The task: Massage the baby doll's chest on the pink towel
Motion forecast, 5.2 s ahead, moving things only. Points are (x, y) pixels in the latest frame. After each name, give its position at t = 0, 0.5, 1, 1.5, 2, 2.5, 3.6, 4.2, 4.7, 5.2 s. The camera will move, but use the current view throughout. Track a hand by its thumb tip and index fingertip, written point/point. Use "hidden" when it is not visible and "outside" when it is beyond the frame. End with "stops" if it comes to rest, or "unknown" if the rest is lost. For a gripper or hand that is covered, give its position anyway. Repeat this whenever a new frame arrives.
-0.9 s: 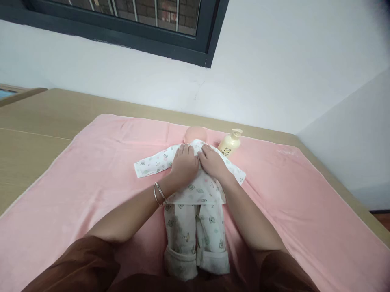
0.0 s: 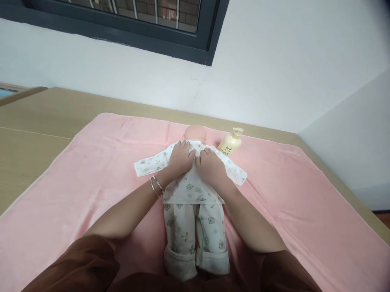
right hand: (198, 156)/(199, 155) (198, 150)/(198, 146) (199, 153)/(198, 152) (199, 149)/(199, 146) (201, 149)/(201, 149) (201, 148)/(203, 147) (199, 156)/(197, 155) (196, 159)/(197, 149) (200, 152)/(198, 151) (201, 149)/(197, 149)

